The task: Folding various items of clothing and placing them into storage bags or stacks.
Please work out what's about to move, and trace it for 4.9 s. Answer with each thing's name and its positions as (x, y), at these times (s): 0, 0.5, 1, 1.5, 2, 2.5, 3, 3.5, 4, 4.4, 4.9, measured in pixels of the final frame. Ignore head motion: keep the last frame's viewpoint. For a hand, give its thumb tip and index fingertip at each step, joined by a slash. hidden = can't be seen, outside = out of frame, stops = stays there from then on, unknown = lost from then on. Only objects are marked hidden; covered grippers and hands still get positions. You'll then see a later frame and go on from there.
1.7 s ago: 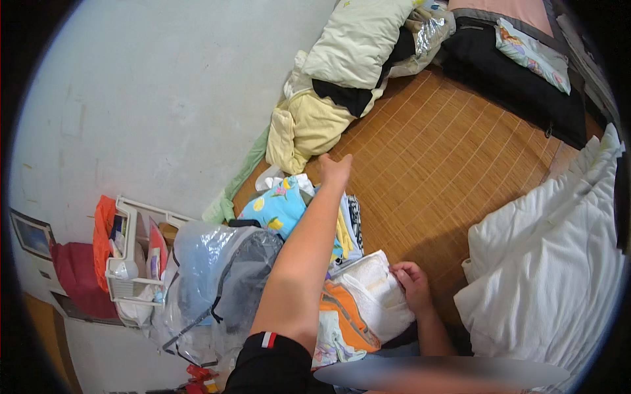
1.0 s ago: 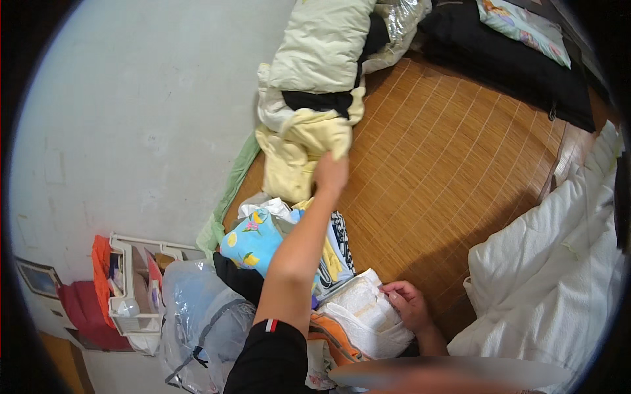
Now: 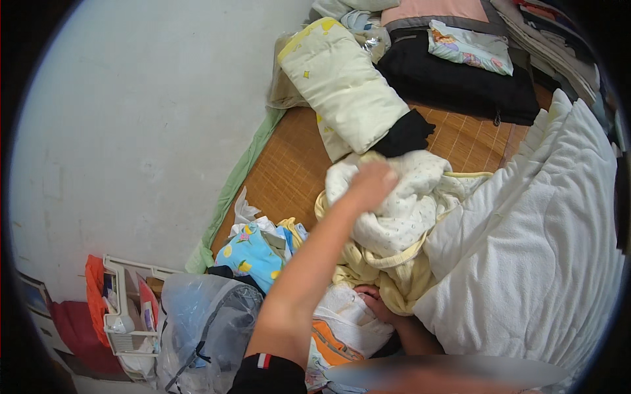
black pants: (404, 135) (415, 143) (355, 152) (379, 326) (355, 374) outside outside outside outside hidden hidden
yellow baby blanket with white lining: (394, 222) outside stops
left hand: (393, 184)/(387, 174) (404, 164)/(380, 150) (325, 190)/(325, 173) outside/(357, 393) outside/(347, 391) outside outside outside outside outside unknown
right hand: (359, 297)/(352, 292) (360, 297)/(353, 291) (360, 295)/(353, 288) (363, 308)/(360, 296) (392, 328)/(386, 318) outside outside outside outside unknown

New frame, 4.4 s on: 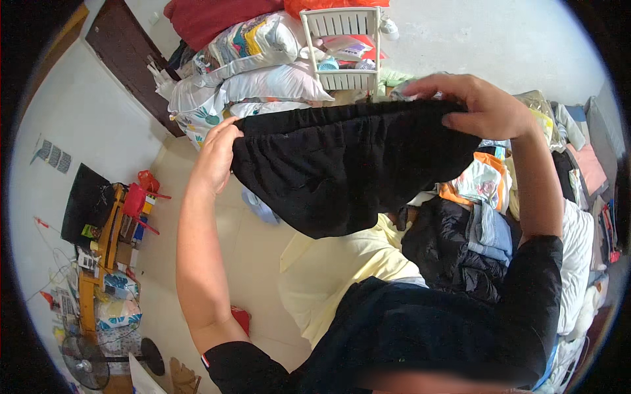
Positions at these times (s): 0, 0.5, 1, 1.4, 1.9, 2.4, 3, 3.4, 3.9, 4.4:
black pants: (340, 163) (352, 181) (342, 167) (353, 158) (356, 151) (384, 280) (390, 306) (359, 302) (373, 206) (385, 229)
left hand: (235, 127)/(246, 122) (247, 155)/(251, 143) (372, 137)/(334, 91) (325, 185)/(323, 152) (348, 241)/(373, 244) (339, 239)/(366, 232) (364, 315)/(383, 309) (346, 314)/(360, 308) (344, 233)/(358, 223) (386, 246)/(393, 231)
right hand: (452, 122)/(421, 102) (460, 123)/(434, 115) (312, 100)/(306, 104) (350, 114)/(327, 97) (418, 124)/(377, 97) (480, 321)/(450, 325) (375, 290)/(363, 278) (390, 309)/(373, 293) (382, 240)/(380, 216) (406, 234)/(411, 196)

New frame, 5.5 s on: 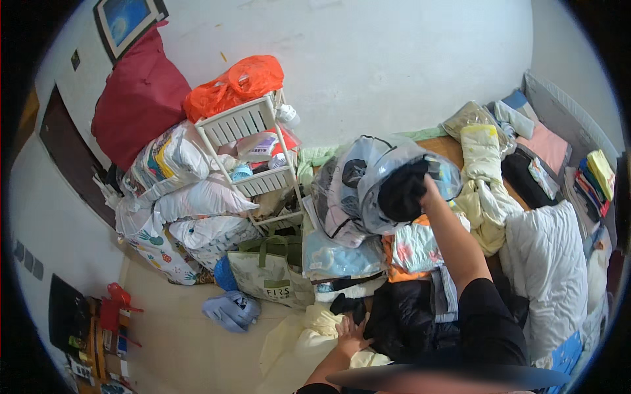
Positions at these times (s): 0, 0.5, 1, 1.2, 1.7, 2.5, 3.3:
black pants: (402, 192) (402, 172) (385, 175) (391, 172) (389, 169) (390, 178) (390, 178)
clear zippered storage bag: (380, 187) (384, 184) (384, 182) (392, 180) (383, 181) (383, 181) (370, 193)
right hand: (415, 168)/(407, 170) (403, 157)/(401, 159) (397, 171)/(396, 175) (396, 162)/(402, 160) (353, 177)/(351, 164) (386, 221)/(390, 196) (395, 225)/(394, 202)

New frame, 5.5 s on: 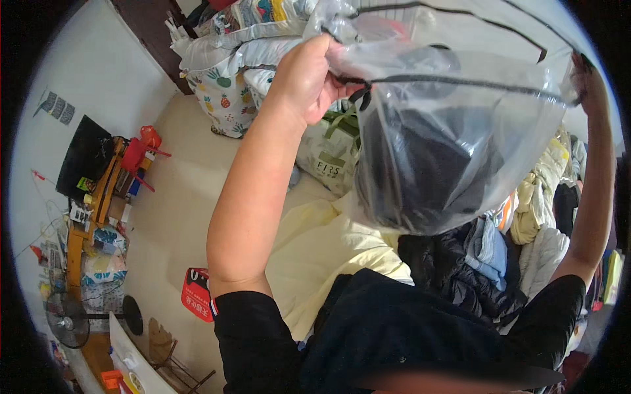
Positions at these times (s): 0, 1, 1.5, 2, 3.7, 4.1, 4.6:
black pants: (429, 163) (429, 163) (429, 163) (429, 163) (321, 203) (317, 200) (350, 215)
clear zippered storage bag: (449, 128) (316, 145) (337, 205) (336, 197) (328, 202) (329, 201) (340, 197)
left hand: (343, 42)/(361, 48) (219, 154)/(226, 154) (298, 224)/(299, 225) (286, 222)/(283, 208) (282, 226)/(283, 218) (286, 226)/(287, 218) (297, 230)/(300, 224)
right hand: (586, 68)/(579, 59) (418, 95)/(416, 97) (380, 179)/(383, 175) (387, 164)/(385, 159) (342, 191)/(341, 186) (334, 211)/(331, 197) (364, 210)/(353, 205)

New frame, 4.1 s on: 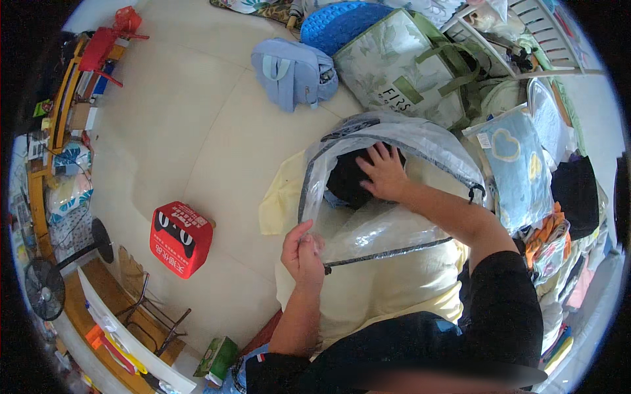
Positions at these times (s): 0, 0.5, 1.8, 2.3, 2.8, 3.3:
black pants: (357, 177) (380, 182) (391, 174) stops
clear zippered storage bag: (385, 192) (404, 188) (395, 182) (396, 179) (435, 225) (435, 225)
light blue cloth in plastic wrap: (515, 167) (515, 167) (526, 168) (533, 179) (550, 206) (550, 206)
left hand: (305, 237)/(308, 222) (327, 248)/(335, 238) (324, 234)/(327, 216) (328, 239)/(327, 221) unknown
right hand: (366, 181)/(364, 156) (394, 172)/(378, 158) (547, 207)/(547, 201) (521, 204)/(535, 184) (523, 271)/(533, 264) (515, 277)/(530, 276)

